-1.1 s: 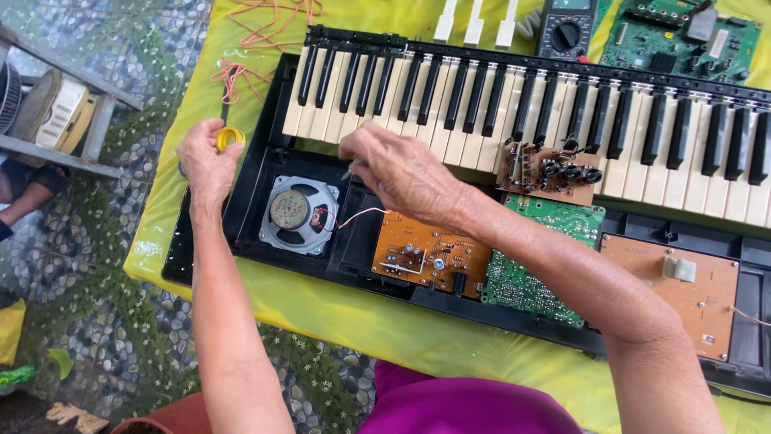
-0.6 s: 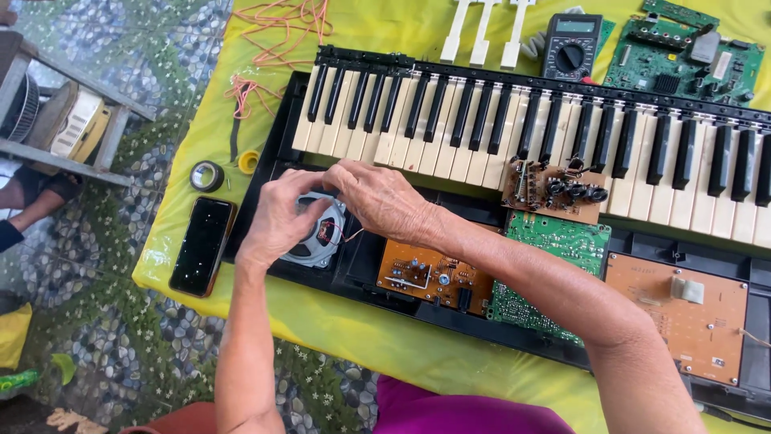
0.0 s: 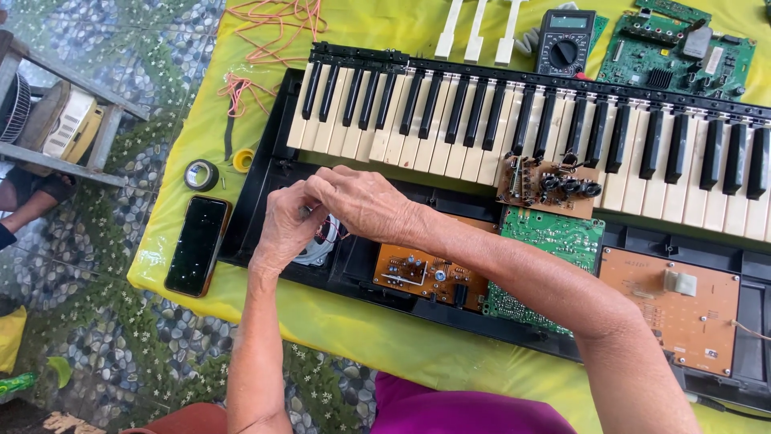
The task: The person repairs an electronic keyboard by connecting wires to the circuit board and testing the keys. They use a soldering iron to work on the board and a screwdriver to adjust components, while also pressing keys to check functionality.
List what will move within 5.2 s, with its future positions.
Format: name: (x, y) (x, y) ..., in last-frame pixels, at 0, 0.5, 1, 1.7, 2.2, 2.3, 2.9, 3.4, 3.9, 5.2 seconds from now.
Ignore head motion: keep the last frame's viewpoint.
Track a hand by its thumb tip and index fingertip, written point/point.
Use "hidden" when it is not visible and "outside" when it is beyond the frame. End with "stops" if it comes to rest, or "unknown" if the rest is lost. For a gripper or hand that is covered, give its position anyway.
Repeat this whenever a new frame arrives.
left hand: (329, 204)/(325, 208) (325, 201)/(319, 211) (314, 196)/(317, 208) (328, 197)/(316, 187) (326, 194)/(314, 182) (326, 192)/(318, 184) (337, 196)/(331, 180) (345, 182)/(348, 175) (259, 227)/(262, 230) (252, 253)/(255, 257)
right hand: (325, 199)/(322, 197) (315, 202)/(315, 199) (306, 188)/(312, 182) (300, 183)/(301, 179) (294, 188)/(290, 182) (293, 189)/(292, 181) (310, 170)/(307, 167) (352, 147)/(348, 132) (244, 221)/(235, 219) (220, 243)/(223, 240)

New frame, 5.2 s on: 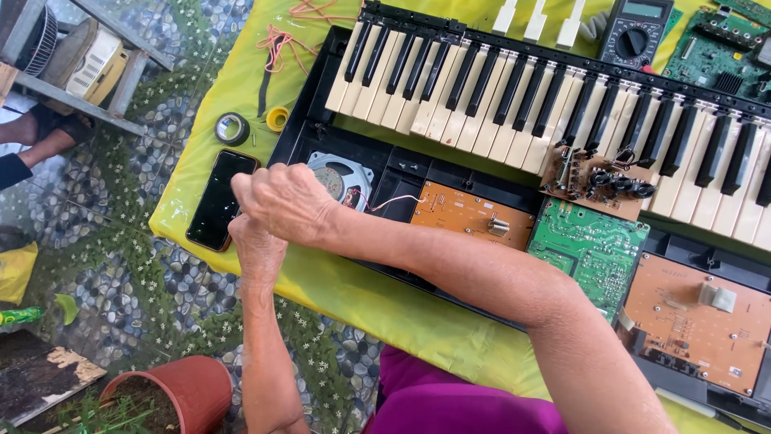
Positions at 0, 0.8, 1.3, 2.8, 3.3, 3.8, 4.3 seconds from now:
small screwdriver: hidden hidden hidden (416, 81) (371, 163) hidden hidden
left hand: (276, 213)/(279, 218) (288, 208)/(273, 202) (290, 211)/(268, 196) (400, 165)/(401, 166) (350, 182)/(353, 171) (331, 227)/(331, 238) (328, 230)/(330, 242)
right hand: (250, 197)/(254, 195) (237, 201)/(243, 190) (235, 199)/(233, 187) (414, 89)/(408, 75) (359, 175)/(367, 153) (311, 232)/(324, 214) (310, 227)/(323, 217)

